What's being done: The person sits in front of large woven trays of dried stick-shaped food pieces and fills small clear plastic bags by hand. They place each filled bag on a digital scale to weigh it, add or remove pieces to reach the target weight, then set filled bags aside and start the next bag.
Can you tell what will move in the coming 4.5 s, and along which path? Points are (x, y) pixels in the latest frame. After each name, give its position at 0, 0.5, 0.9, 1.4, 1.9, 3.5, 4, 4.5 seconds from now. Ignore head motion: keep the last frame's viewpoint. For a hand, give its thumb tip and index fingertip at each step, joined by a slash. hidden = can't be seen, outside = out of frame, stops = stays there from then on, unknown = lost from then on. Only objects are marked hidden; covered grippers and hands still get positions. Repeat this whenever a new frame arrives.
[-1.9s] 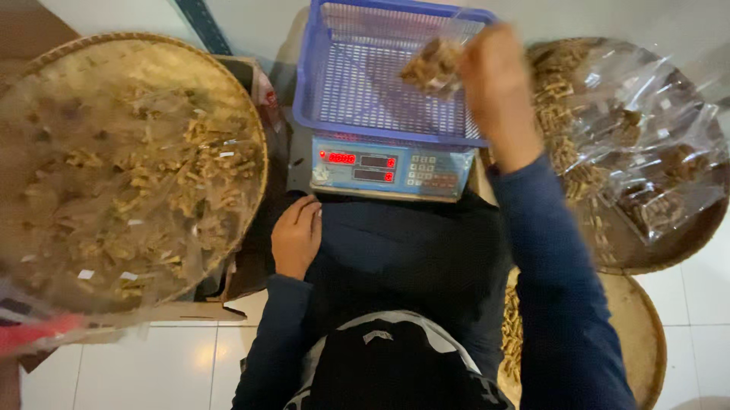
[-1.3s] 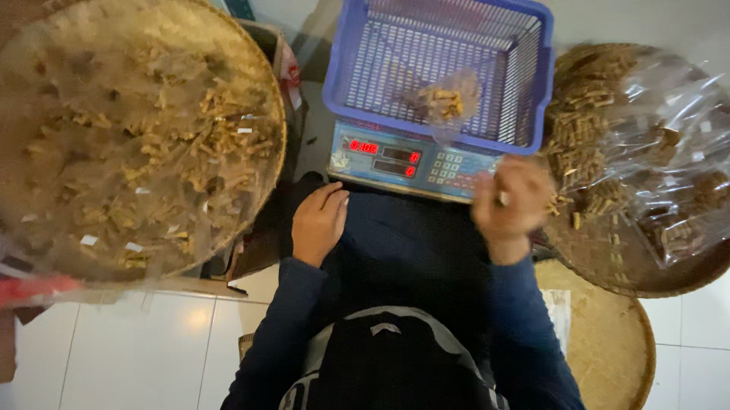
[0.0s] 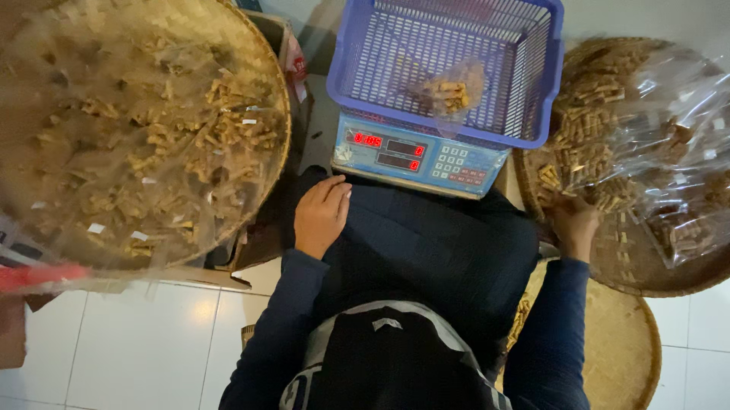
left hand: (346, 191)/(346, 186) (439, 119)/(429, 97) (434, 94)/(432, 86) (418, 98)/(412, 90) (316, 201)/(315, 194) unknown
right hand: (551, 198)/(558, 192) (547, 138)/(565, 126) (462, 97)/(462, 82) (509, 125)/(503, 112) (589, 218)/(599, 216) (569, 205)/(582, 213) (574, 208)/(583, 212) (570, 218)/(578, 217)

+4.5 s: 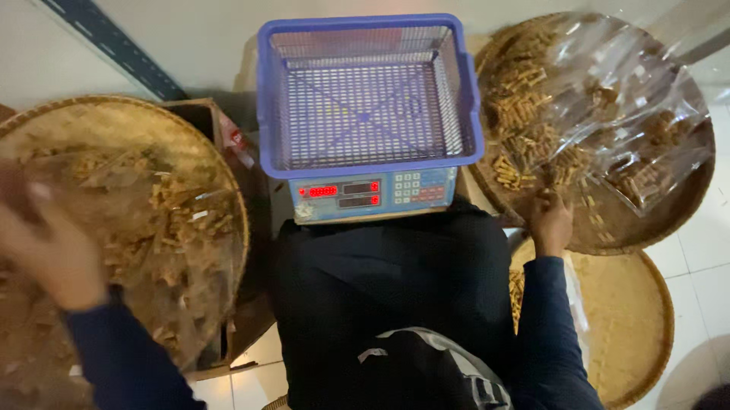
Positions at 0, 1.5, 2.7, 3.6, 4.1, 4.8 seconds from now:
clear plastic bag of food sticks: hidden (538, 95) (383, 139) (374, 128) (359, 173) (380, 214)
left hand: (48, 196)/(19, 184) (324, 252)/(324, 245) (333, 256)/(330, 248) (369, 265)/(368, 256) (334, 201)/(360, 169) (360, 215)/(369, 196)
right hand: (538, 196)/(545, 192) (575, 58)/(591, 59) (446, 192)/(470, 181) (389, 104)/(403, 107) (447, 199)/(448, 201) (421, 247)/(416, 204)

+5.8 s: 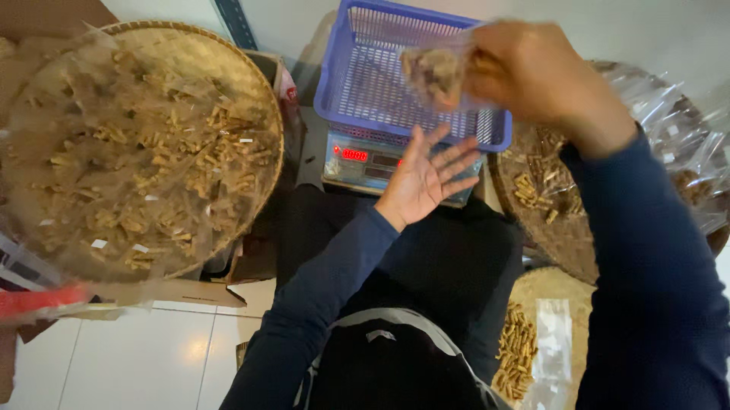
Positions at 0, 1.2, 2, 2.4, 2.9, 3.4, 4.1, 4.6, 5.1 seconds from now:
clear plastic bag of food sticks: (437, 74) (406, 113) (406, 113) (404, 111) (424, 75) (384, 156) (400, 163) (389, 162) (413, 102)
left hand: (413, 131)/(449, 129) (355, 228)/(372, 225) (360, 232)/(375, 228) (360, 232)/(375, 228) (423, 183)/(437, 170) (360, 155)/(373, 142) (376, 159)/(396, 152) (359, 157)/(391, 150) (389, 100)/(418, 98)
right hand: (469, 80)/(469, 55) (488, 131)/(484, 118) (546, 146)/(550, 134) (414, 146)/(415, 127) (468, 26)/(471, 35) (459, 189)/(436, 171) (442, 207)/(416, 178) (421, 210)/(391, 186) (434, 128)/(421, 119)

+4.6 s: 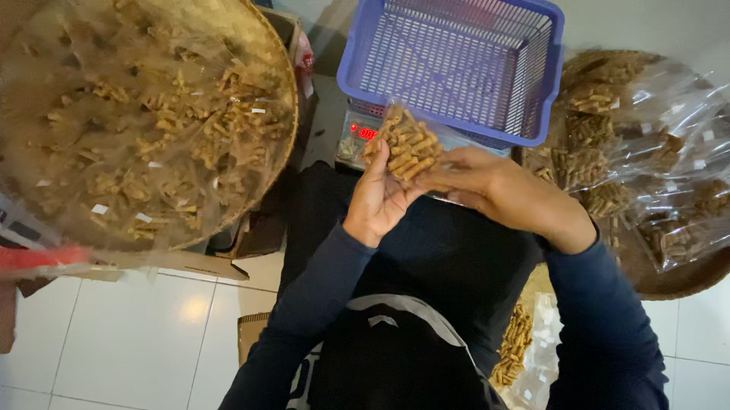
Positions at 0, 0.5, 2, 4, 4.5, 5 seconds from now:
clear plastic bag of food sticks: (408, 146) (440, 82) (196, 21) stops
left hand: (380, 140)/(414, 134) (417, 79)/(449, 79) (339, 202)/(339, 191) outside (246, 114)/(239, 97) (353, 201)/(354, 190)
right hand: (445, 204)/(417, 177) (471, 117)/(457, 106) (568, 214)/(566, 202) (512, 193)/(514, 187) (569, 204)/(573, 199) (636, 143)/(650, 140)

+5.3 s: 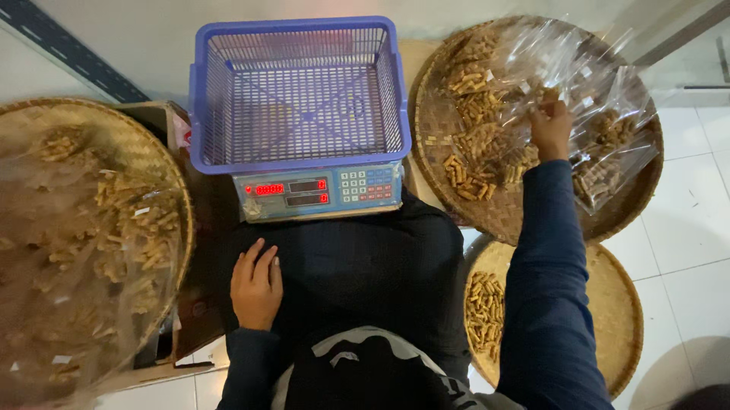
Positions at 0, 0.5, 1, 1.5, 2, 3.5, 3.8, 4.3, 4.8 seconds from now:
clear plastic bag of food sticks: (485, 139) (487, 121) (411, 80) (311, 138) (316, 136) (312, 174) (335, 182) (328, 191) (311, 119)
left hand: (275, 258)/(272, 248) (280, 259)/(279, 249) (283, 261)/(281, 251) (281, 265)/(281, 255) (287, 262)/(285, 254) (280, 192)/(297, 165) (311, 191)/(321, 173) (298, 202)/(313, 178) (338, 186)/(365, 167)
right hand: (530, 97)/(546, 91) (511, 104)/(517, 103) (451, 29)/(445, 32) (310, 170)/(296, 162) (452, 169)/(456, 160) (399, 196)/(395, 190) (394, 207)/(387, 173) (376, 214)/(369, 190) (332, 106)/(322, 81)

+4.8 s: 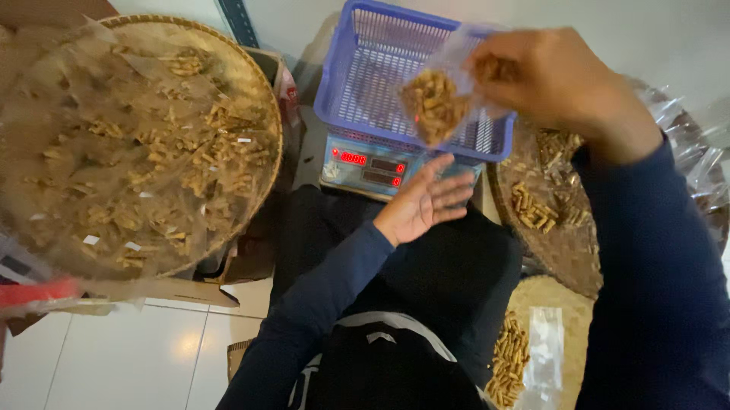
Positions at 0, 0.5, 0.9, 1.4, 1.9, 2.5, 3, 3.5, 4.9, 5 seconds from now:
clear plastic bag of food sticks: (437, 100) (412, 122) (407, 121) (413, 122) (413, 122) (413, 122) (408, 101) hidden hidden hidden
left hand: (426, 171)/(450, 163) (381, 239)/(388, 232) (383, 239)/(389, 235) (384, 240)/(389, 235) (384, 240)/(390, 236) (403, 168)/(379, 137) (401, 80)/(405, 67) unknown
right hand: (476, 91)/(474, 67) (431, 122)/(417, 110) (437, 136)/(421, 120) (452, 134)/(436, 111) (574, 185)/(579, 176) (512, 210)/(527, 200) (490, 213)/(493, 205) (483, 209)/(487, 204) (646, 185)/(658, 190) (642, 182)/(653, 189)

